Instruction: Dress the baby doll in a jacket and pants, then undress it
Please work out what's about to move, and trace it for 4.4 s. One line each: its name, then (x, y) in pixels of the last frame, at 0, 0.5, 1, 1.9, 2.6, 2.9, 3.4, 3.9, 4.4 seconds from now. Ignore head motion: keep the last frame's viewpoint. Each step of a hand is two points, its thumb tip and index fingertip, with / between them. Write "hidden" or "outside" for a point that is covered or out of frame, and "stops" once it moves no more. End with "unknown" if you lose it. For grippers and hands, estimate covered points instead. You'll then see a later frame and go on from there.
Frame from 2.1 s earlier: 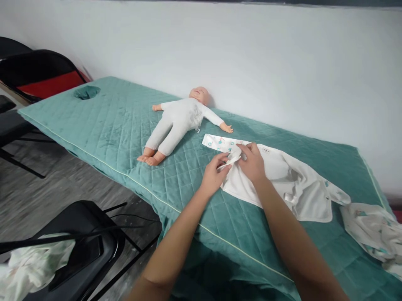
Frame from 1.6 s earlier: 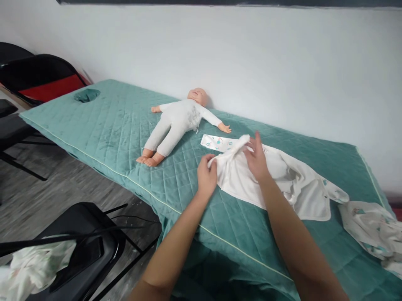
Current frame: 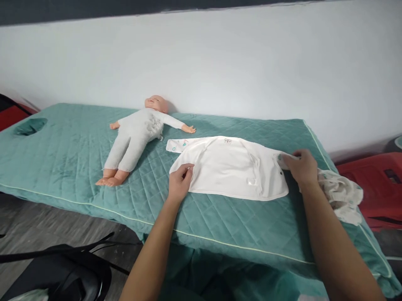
white patterned baby jacket: (227, 167) (227, 167) (227, 167) (228, 156) (228, 155) (228, 155) (228, 154) (228, 155) (228, 159)
left hand: (192, 168)/(194, 167) (193, 170)/(195, 167) (217, 158)/(221, 153) (221, 138)/(216, 130) (222, 139)/(216, 132) (221, 139)/(215, 130) (221, 139)/(215, 128) (221, 139)/(217, 136) (221, 144)/(225, 139)
right hand: (284, 156)/(292, 156) (274, 157)/(272, 152) (226, 153)/(232, 145) (229, 141)/(238, 131) (229, 141)/(237, 134) (231, 141)/(237, 135) (232, 142)/(241, 130) (233, 142)/(239, 132) (226, 145)/(222, 141)

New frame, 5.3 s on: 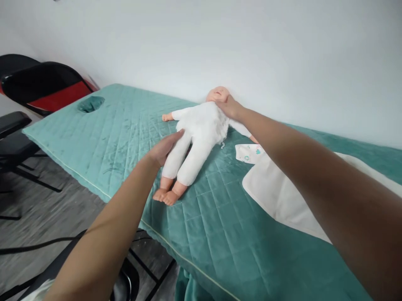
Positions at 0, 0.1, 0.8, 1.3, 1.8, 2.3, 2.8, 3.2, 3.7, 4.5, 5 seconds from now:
baby doll with white cloth body: (200, 125) (209, 125) (358, 185) (341, 185) (370, 201) (371, 206) (364, 202) (357, 197) (364, 195) (360, 188) (348, 193)
white patterned baby jacket: (292, 192) (292, 192) (292, 192) (287, 197) (308, 195) (309, 198) (311, 200) (318, 202) (301, 187) (314, 196) (335, 169)
left hand: (184, 130)/(193, 140) (190, 130)/(200, 137) (371, 203)/(339, 186) (289, 164)/(285, 160) (278, 153)/(278, 154) (274, 152)/(274, 151) (296, 163)/(297, 166) (316, 171)/(314, 170) (283, 162)/(275, 163) (327, 156)/(320, 159) (371, 183)/(359, 173)
right hand: (213, 100)/(217, 95) (220, 96)/(222, 95) (374, 134)/(369, 128) (289, 151)/(285, 144) (308, 153)/(303, 144) (305, 160)/(306, 154) (300, 158)/(304, 153) (305, 156)/(299, 148) outside outside (377, 192)/(361, 167)

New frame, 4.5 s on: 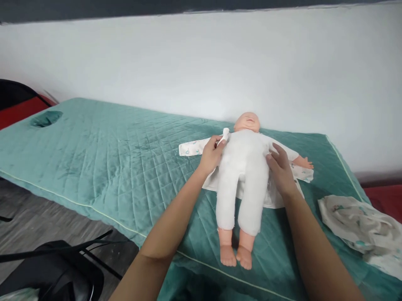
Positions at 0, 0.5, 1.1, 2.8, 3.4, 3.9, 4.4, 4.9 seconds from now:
baby doll with white cloth body: (244, 158) (235, 162) (237, 161) (231, 158) (230, 158) (232, 159) stops
white patterned baby jacket: (217, 167) (221, 147) (230, 167) hidden (252, 163) (257, 170) (252, 160) (237, 159)
left hand: (224, 140)/(224, 143) (243, 153)/(242, 149) (237, 142)/(236, 137) (279, 156)/(278, 156) (275, 157)/(270, 159) (266, 151)/(266, 148) unknown
right hand: (267, 156)/(272, 145) (250, 159)/(253, 146) (251, 159)/(252, 145) unknown

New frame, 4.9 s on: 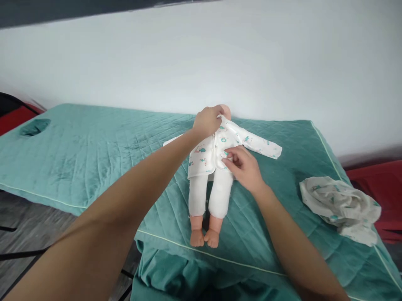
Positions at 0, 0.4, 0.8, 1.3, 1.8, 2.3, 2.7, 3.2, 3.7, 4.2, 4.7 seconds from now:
left hand: (218, 119)/(224, 115) (215, 123)/(218, 123) (214, 125)/(216, 123) (176, 150)/(177, 137) (164, 146)/(164, 136) (165, 147)/(167, 138) (165, 146)/(164, 137) (165, 147)/(165, 139) (163, 147)/(165, 139) (202, 175)/(201, 162) (175, 162)/(179, 166)
right hand: (224, 161)/(224, 154) (219, 169)/(219, 164) (224, 166)/(221, 168) (251, 149)/(250, 147) (260, 152)/(265, 148) (275, 150)/(277, 148) (212, 175)/(210, 159) (223, 175)/(218, 175) (232, 163)/(230, 154) (220, 179)/(222, 160) (218, 175)/(219, 172)

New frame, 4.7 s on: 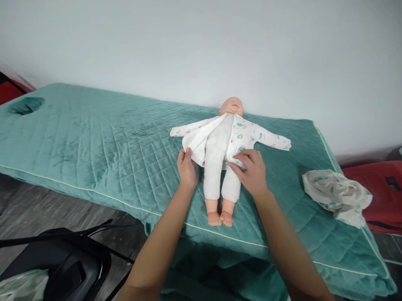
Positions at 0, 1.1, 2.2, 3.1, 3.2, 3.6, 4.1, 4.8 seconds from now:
white patterned baby jacket: (232, 140) (239, 148) (245, 146) (239, 166) stops
white patterned baby pants: (337, 194) (337, 194) (337, 194) (333, 191) (333, 192) (307, 225) (247, 248) (234, 250)
left hand: (191, 148)/(193, 153) (187, 150)/(180, 153) (190, 156)/(189, 157) (189, 174)/(190, 175) (193, 178)/(196, 177) (259, 242)/(261, 200) (217, 207)/(209, 190) (231, 209)/(221, 175)
right hand: (231, 163)/(233, 160) (295, 163)/(296, 168) (255, 169)/(250, 165) (346, 207)/(340, 190) (343, 205)/(341, 194) (310, 184)/(300, 178) (286, 183)/(269, 168) unknown

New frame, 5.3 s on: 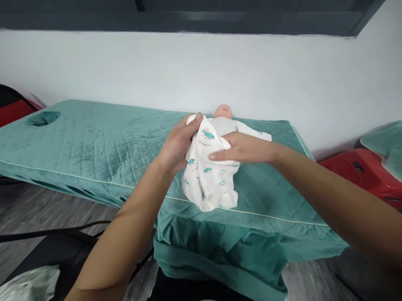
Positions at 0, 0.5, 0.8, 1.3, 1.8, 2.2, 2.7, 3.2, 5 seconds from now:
baby doll with white cloth body: (223, 129) (223, 129) (223, 129) (223, 129) (223, 129) (223, 129) (223, 129) (223, 129) (223, 142)
white patterned baby jacket: (242, 130) (242, 130) (241, 134) (241, 139) (235, 129) stops
white patterned baby pants: (209, 167) (223, 160) (203, 166) (202, 165) (205, 171) (207, 171) (208, 160) (209, 169) (215, 203)
left hand: (203, 114)/(202, 128) (229, 155)/(229, 149) (210, 140)/(210, 140) (208, 144)/(208, 144) (222, 157)/(221, 157) (224, 164)/(222, 164) (215, 141)/(219, 140) (214, 136)/(221, 133) (230, 189)/(231, 188)

